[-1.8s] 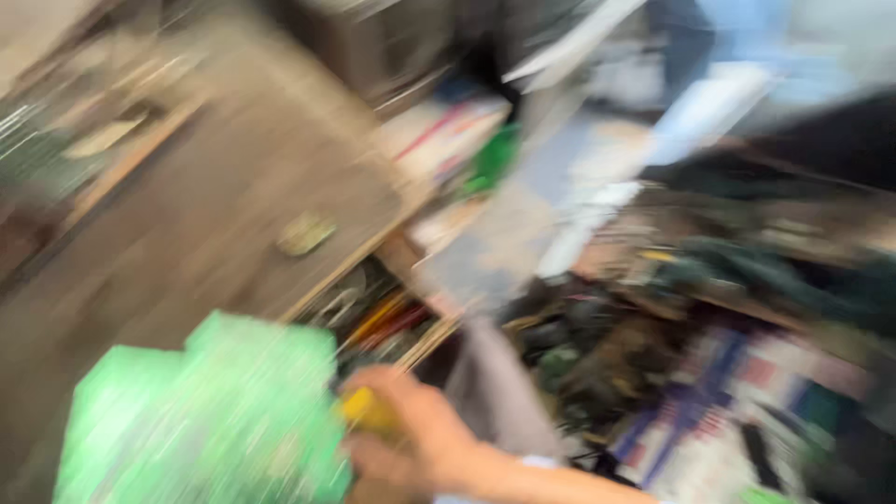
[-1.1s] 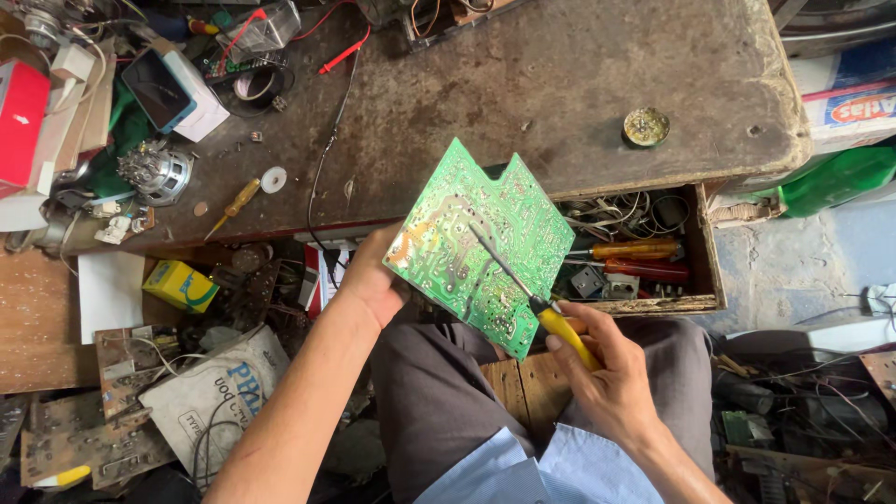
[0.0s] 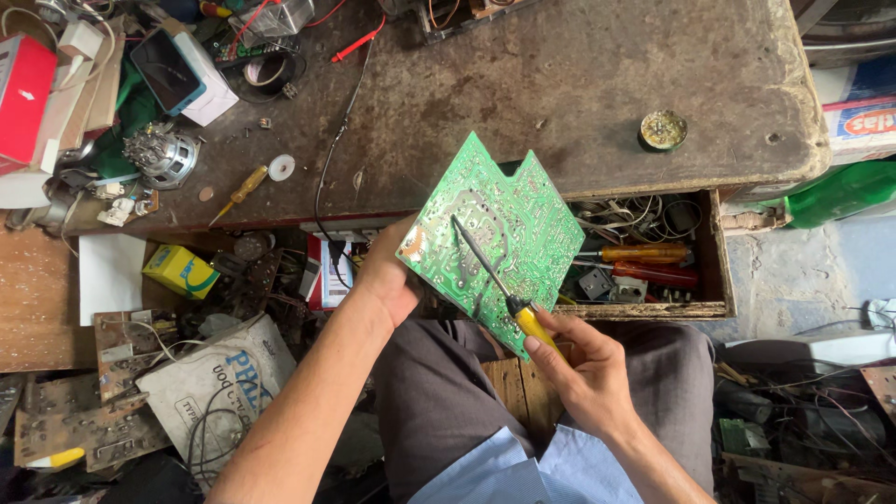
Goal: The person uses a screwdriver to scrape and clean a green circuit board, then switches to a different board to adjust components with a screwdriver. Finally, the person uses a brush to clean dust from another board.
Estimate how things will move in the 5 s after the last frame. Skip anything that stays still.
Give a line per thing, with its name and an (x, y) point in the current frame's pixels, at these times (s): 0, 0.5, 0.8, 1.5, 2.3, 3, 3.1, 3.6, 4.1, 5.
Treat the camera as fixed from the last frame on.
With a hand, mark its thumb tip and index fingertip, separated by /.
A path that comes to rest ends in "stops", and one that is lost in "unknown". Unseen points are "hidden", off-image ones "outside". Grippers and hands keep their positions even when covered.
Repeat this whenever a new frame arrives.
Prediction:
large circuit board with green underside: (493, 241) (494, 242) (494, 241) (506, 247) (482, 175) (474, 172) (478, 164) (487, 161) (485, 162) (466, 182)
yellow-handled soldering iron: (518, 309) (525, 307) (544, 301) (769, 335) (736, 378) hidden hidden hidden hidden hidden
left hand: (430, 212)/(454, 218) (431, 214)/(449, 220) (429, 218)/(446, 222) (477, 254)/(491, 240) (530, 168)/(522, 160) (517, 180)/(519, 166) (517, 186)/(525, 171) (502, 201)/(518, 189) (496, 200)/(517, 195) (484, 212)/(494, 188)
right hand: (534, 346)/(535, 315) (539, 343)/(540, 313) (553, 341)/(556, 308) (751, 375)/(770, 351) (709, 378)/(716, 361) (567, 286)/(569, 283) (561, 279)/(564, 276) (557, 269)/(561, 267) (625, 326)/(629, 319) (646, 276)/(636, 257)

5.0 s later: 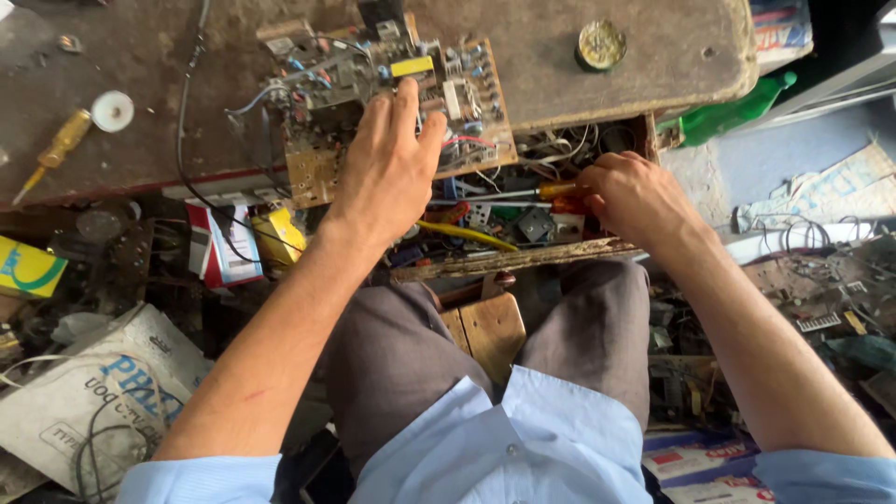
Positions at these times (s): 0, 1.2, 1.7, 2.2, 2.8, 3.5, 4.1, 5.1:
large circuit board with green underside: (392, 105) (405, 79) (403, 83) (391, 95) (391, 95) (391, 95) (391, 95) (406, 84)
long red-handled screwdriver: (563, 206) (559, 198) (566, 202) (598, 204) (719, 296) (539, 279) (533, 322) (611, 320)
left hand: (415, 145)/(426, 112) (378, 113)/(407, 73) (385, 114)/(400, 87) (403, 168)/(410, 143) (230, 253)/(216, 267) (326, 222)/(311, 213) (373, 226)/(358, 220) (407, 126)/(384, 56)
right hand: (592, 204)/(581, 183) (579, 201)/(583, 192) (570, 214)/(575, 191) (607, 214)/(615, 191) (691, 324)/(699, 285) (554, 306)/(557, 270) (551, 335)/(531, 331) (623, 362)/(634, 310)

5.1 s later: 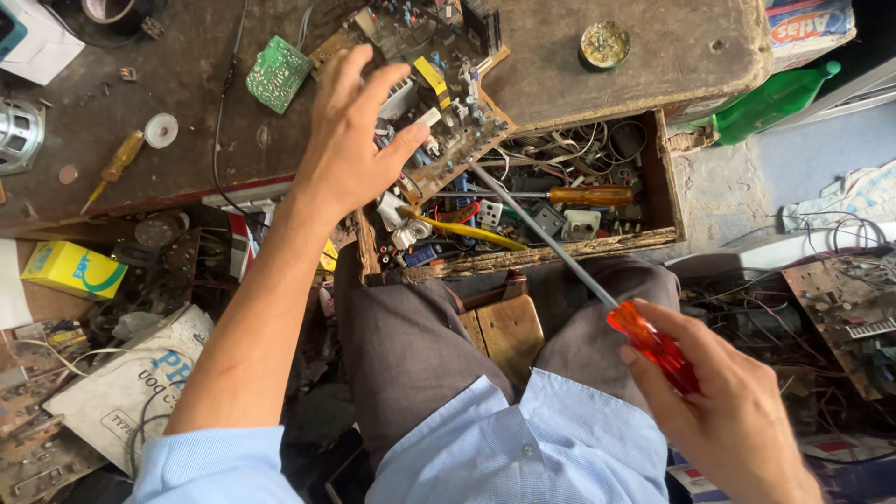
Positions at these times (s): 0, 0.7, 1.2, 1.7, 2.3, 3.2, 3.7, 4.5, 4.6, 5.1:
large circuit board with green underside: (416, 92) (415, 99) (415, 101) (413, 99) (415, 100) (418, 113) (388, 98) stops
long red-handled screwdriver: (622, 316) (543, 310) (501, 303) (491, 310) (529, 306) (552, 213) (526, 192) stops
left hand: (420, 132)/(397, 67) (442, 140)/(408, 62) (446, 139)/(413, 66) (442, 132)/(416, 67) (441, 133)/(417, 68) (413, 145)/(407, 69) (435, 255)/(423, 243) (440, 220)/(444, 224) (443, 221)/(441, 223) (406, 230)/(407, 216)
right hand: (635, 360)/(647, 308) (589, 342)/(594, 293) (586, 340)/(569, 295) (569, 333)/(571, 286) (580, 323)/(578, 291) (608, 238)/(588, 214) (464, 229)/(453, 220) (491, 235)/(473, 224) (479, 239)/(468, 229) (530, 175)/(511, 170)

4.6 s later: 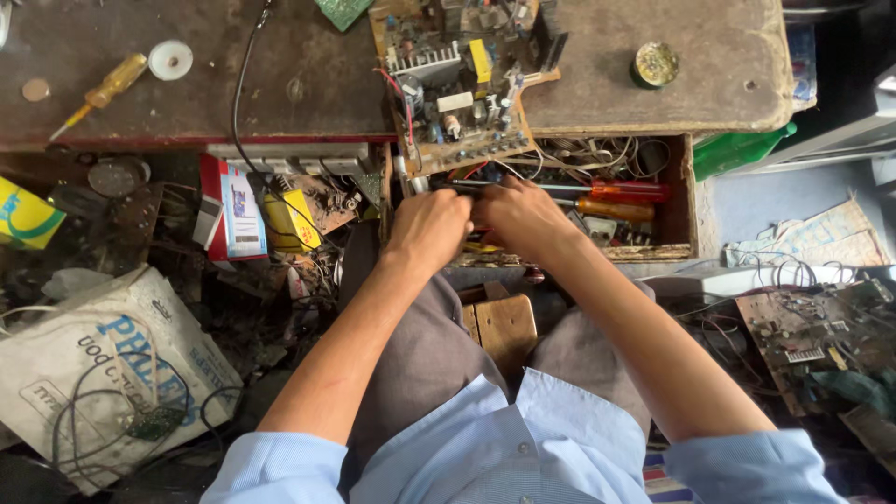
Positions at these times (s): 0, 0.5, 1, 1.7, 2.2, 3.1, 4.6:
long red-handled screwdriver: (602, 190) (602, 190) (602, 190) (602, 190) hidden hidden (657, 232)
red and yellow pliers: hidden (519, 182) (545, 206) (558, 234) (544, 163) (558, 186) (500, 199)
left hand: (458, 212)/(455, 213) (421, 216)/(422, 202) (531, 244)/(524, 258) (524, 235)/(490, 256) (470, 134)/(469, 108) (456, 125)/(472, 96) (469, 109)/(461, 96)
right hand: (494, 235)/(484, 223) (572, 177)/(551, 169) (618, 253)/(554, 202) (584, 300)/(512, 220) (541, 178)/(556, 91) (554, 207)/(563, 131) (686, 256)/(685, 234)

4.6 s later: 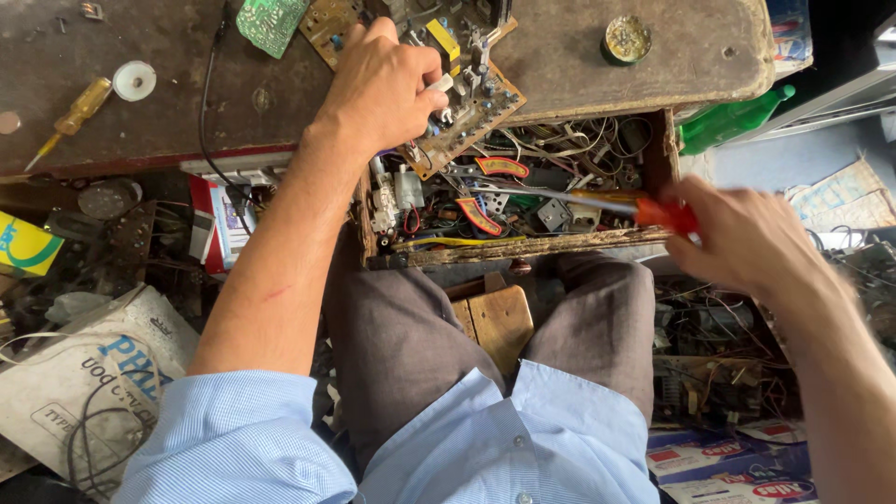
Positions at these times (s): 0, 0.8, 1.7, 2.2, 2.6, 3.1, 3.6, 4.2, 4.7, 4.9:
long red-handled screwdriver: (647, 211) (611, 285) (592, 270) (598, 275) (588, 268) (590, 260) (597, 242) (620, 96) (648, 224) (631, 269)
left hand: (442, 100)/(434, 87) (447, 94)/(435, 85) (457, 86)/(442, 84) (459, 86)/(441, 86) (458, 85)/(444, 84) (448, 85)/(439, 93) (447, 90)/(439, 96) (454, 115)/(432, 86) (461, 91)/(432, 81) (459, 79)/(434, 75)
right hand: (679, 234)/(677, 212) (623, 308)/(622, 283) (618, 271)/(597, 296) (625, 274)/(603, 301) (604, 277)/(594, 260) (613, 265)/(589, 258) (615, 264)/(612, 227) (659, 112)/(649, 74) (662, 255)/(677, 218) (657, 298)/(661, 261)

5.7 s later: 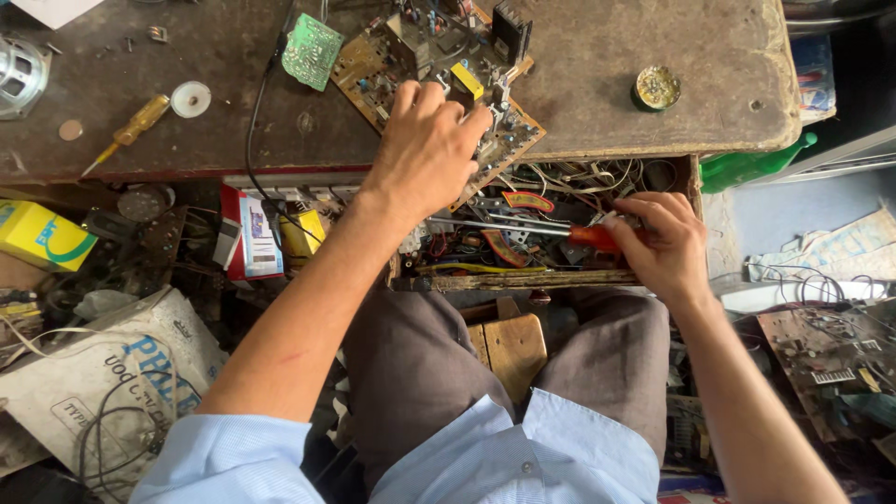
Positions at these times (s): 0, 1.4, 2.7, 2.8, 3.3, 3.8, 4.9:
large circuit board with green underside: (441, 98) (435, 95) (431, 82) (431, 82) (434, 92) stops
red and yellow pliers: (507, 224) (507, 224) (507, 224) (507, 224) (507, 224) (499, 245) (656, 160)
left hand: (476, 155)/(475, 115) (433, 127)/(436, 110) (458, 159)/(464, 110) (460, 169)/(464, 113) (458, 131)/(471, 129) (469, 132)/(457, 131) (466, 110)/(460, 119)
right hand: (610, 226)/(619, 205) (594, 209)/(605, 191) (476, 151)/(483, 151) (474, 150)/(482, 149) (508, 148)/(508, 139) (498, 221)/(499, 201) (639, 182)/(653, 153)

